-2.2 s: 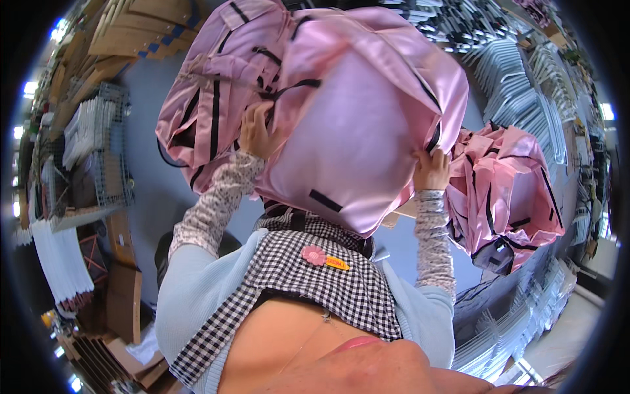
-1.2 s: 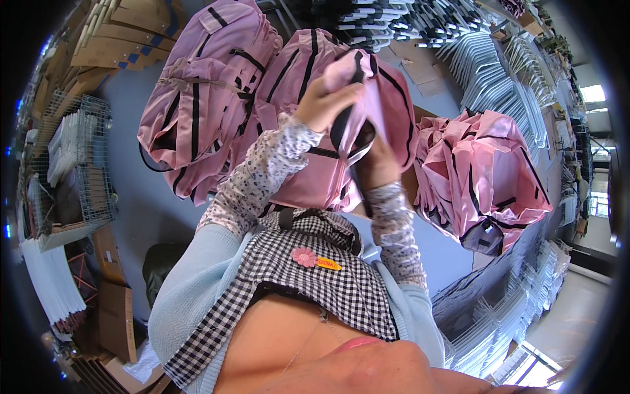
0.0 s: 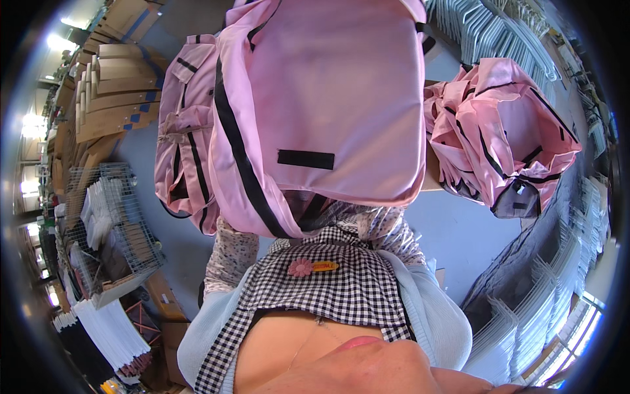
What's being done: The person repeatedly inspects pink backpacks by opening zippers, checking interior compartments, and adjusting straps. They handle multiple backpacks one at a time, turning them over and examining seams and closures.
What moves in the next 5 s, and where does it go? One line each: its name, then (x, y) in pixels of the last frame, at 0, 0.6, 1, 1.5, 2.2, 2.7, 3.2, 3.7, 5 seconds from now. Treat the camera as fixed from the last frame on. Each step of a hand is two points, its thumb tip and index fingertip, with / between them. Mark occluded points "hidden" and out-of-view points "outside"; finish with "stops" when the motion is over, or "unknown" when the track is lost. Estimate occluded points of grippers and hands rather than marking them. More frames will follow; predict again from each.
pink fabric bag with black trim: (323, 113) (299, 132) (308, 135) (303, 131) (306, 122) (297, 121) (295, 139) (290, 136) (301, 136)
left hand: (255, 171)/(247, 150) (255, 185)/(252, 173) (293, 205)/(286, 195) (250, 133)/(258, 120) (261, 105)/(276, 96) (186, 125)/(181, 121) (239, 157)/(232, 150) (275, 190)/(269, 185) (287, 175)/(279, 164)
right hand: (390, 151)/(367, 135) (360, 179)/(358, 176) (364, 188)/(377, 170) (378, 97)/(359, 102) (314, 117)/(323, 110) (439, 100)/(440, 100) (387, 101)/(389, 95) (278, 180)/(281, 172) (388, 173)/(377, 175)

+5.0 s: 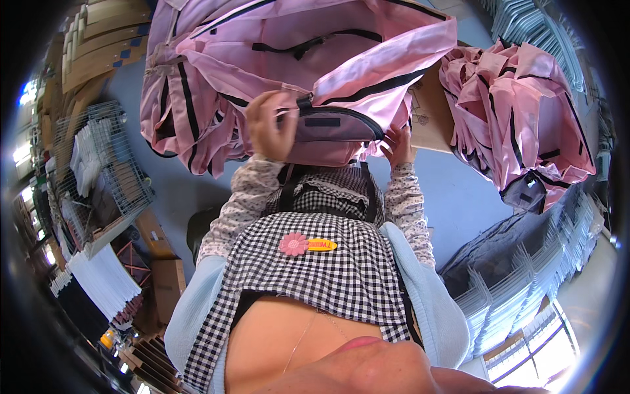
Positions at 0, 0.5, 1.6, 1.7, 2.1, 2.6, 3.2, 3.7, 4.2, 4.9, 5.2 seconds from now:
pink fabric bag with black trim: (320, 69) (352, 34) (472, 89) (468, 87) (476, 78) (497, 78) stops
pink fabric bag with black trim: (339, 166) (339, 166) (339, 166) (339, 166) (339, 166) (161, 132) (129, 90) (128, 98) (103, 110) (174, 64) (177, 62)
left hand: (293, 111)/(285, 97) (264, 114)/(271, 114) (404, 98)/(392, 76) (401, 90)/(387, 72) (437, 74)/(429, 50) (271, 106)/(267, 99) (225, 79)/(222, 71) (194, 93)/(196, 90) (226, 96)/(227, 87) (237, 108)/(240, 97) (238, 96)/(240, 90)
right hand: (404, 126)/(389, 125) (381, 113)/(387, 116) (504, 157)/(512, 167) (498, 160)/(501, 160) (496, 145)/(499, 157) (523, 196)/(525, 204) (231, 68)/(231, 50) (341, 32)/(346, 32) (269, 68)/(274, 59) (282, 96)/(283, 88) (268, 96)/(278, 88)

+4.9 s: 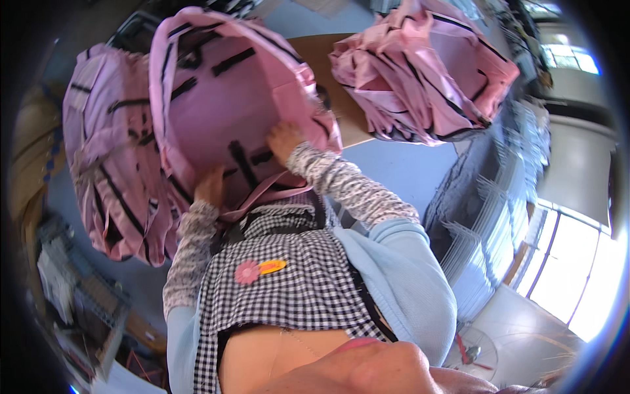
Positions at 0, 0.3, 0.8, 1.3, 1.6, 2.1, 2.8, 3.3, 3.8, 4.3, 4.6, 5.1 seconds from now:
pink fabric bag with black trim: (236, 116) (241, 114) (243, 107) (241, 100) (248, 113) (242, 127) (232, 121) (225, 115) (222, 115) (223, 112) (229, 113) (219, 117)
left hand: (225, 179)/(222, 167) (227, 165)/(224, 158) (226, 162)/(228, 151) (237, 176)/(238, 159) (260, 169)/(259, 157) (202, 185)/(197, 178) (194, 95)/(189, 81) (201, 92)/(199, 91) (208, 78)/(211, 73) (214, 74)/(217, 69) (211, 65)/(211, 68) (243, 166)/(236, 157)
right hand: (276, 147)/(273, 139) (261, 152)/(265, 141) (246, 151)/(245, 148) (247, 166)/(242, 161) (268, 161)/(262, 160) (273, 161)/(270, 152) (242, 66)/(241, 48) (233, 71)/(234, 65) (233, 67)/(236, 67) (236, 70)/(240, 71) (230, 72)/(237, 72) (204, 60)/(211, 45)

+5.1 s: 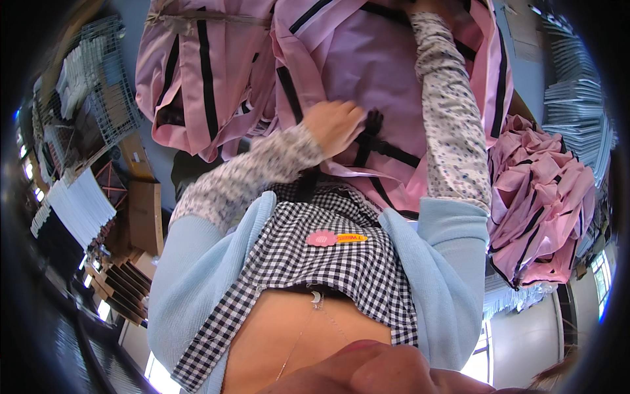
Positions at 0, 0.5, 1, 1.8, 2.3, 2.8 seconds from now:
pink fabric bag with black trim: (386, 89) (385, 85) (397, 89) (399, 85) (373, 100) (368, 108)
left hand: (360, 126)/(361, 114) (350, 148)/(341, 137) (377, 152)/(375, 155) (385, 123)/(376, 120) (271, 127)/(274, 93) (265, 123)/(256, 92)
right hand: outside (402, 5)/(409, 1) (398, 74)/(396, 76) (394, 84)/(395, 83) (317, 133)/(320, 109) (285, 128)/(294, 119)

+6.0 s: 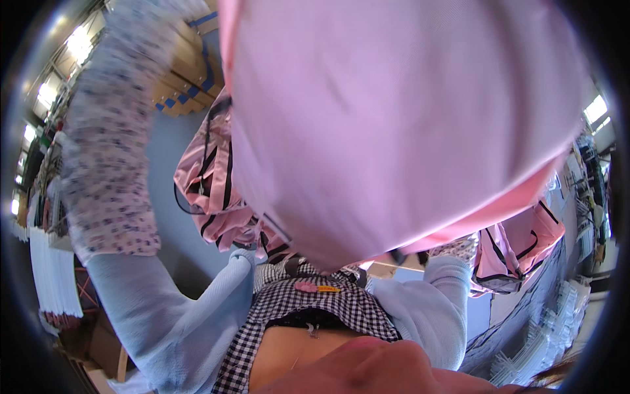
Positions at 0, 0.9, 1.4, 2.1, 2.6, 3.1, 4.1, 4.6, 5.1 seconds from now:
pink fabric bag with black trim: (394, 123) (365, 154) (356, 180) (370, 157) (373, 171) (374, 185) (332, 182) (339, 185) (335, 189)
left hand: outside (327, 96)/(337, 87) (309, 181)/(311, 164) (325, 163)/(336, 166) (358, 197)/(353, 190) (327, 168)/(331, 171) (270, 217)/(279, 216) (294, 243)/(294, 240) (260, 179)/(265, 174)
right hand: (413, 110)/(392, 96) (439, 124)/(438, 112) (399, 201)/(405, 191) (381, 193)/(381, 168) (337, 214)/(339, 192) (337, 218)/(338, 212) (382, 221)/(369, 217) (363, 247)/(380, 239) (403, 168)/(394, 167)

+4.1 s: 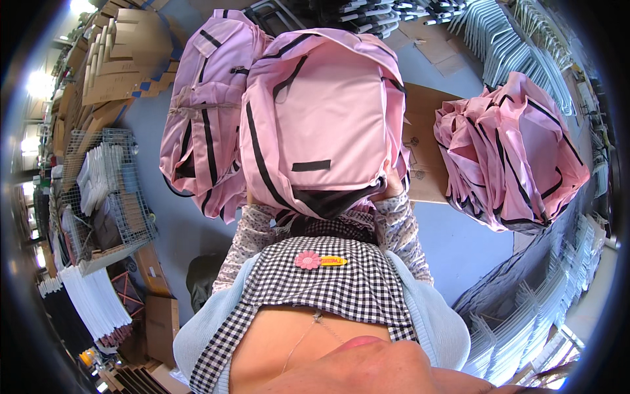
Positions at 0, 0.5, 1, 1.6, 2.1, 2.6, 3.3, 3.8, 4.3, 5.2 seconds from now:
pink fabric bag with black trim: (325, 123) (336, 119) (332, 126) (332, 116) (324, 115) (327, 137) (333, 136) (340, 132) (322, 118) (509, 131)
left hand: (267, 175)/(277, 170) (301, 192)/(301, 187) (250, 132)/(255, 125) (283, 95)/(292, 92) (191, 124)/(186, 123) (191, 111)/(186, 107) (293, 178)/(277, 172) (308, 182)/(301, 178) (278, 174)/(283, 162) (467, 200)/(462, 200)
right hand: (389, 163)/(373, 158) (375, 185)/(392, 173) (407, 92)/(396, 91) (358, 104)/(354, 106) (467, 115)/(469, 108) (478, 122)/(477, 114) (376, 182)/(389, 172) (343, 166)/(350, 165) (410, 167)/(410, 156) (547, 205)/(547, 205)

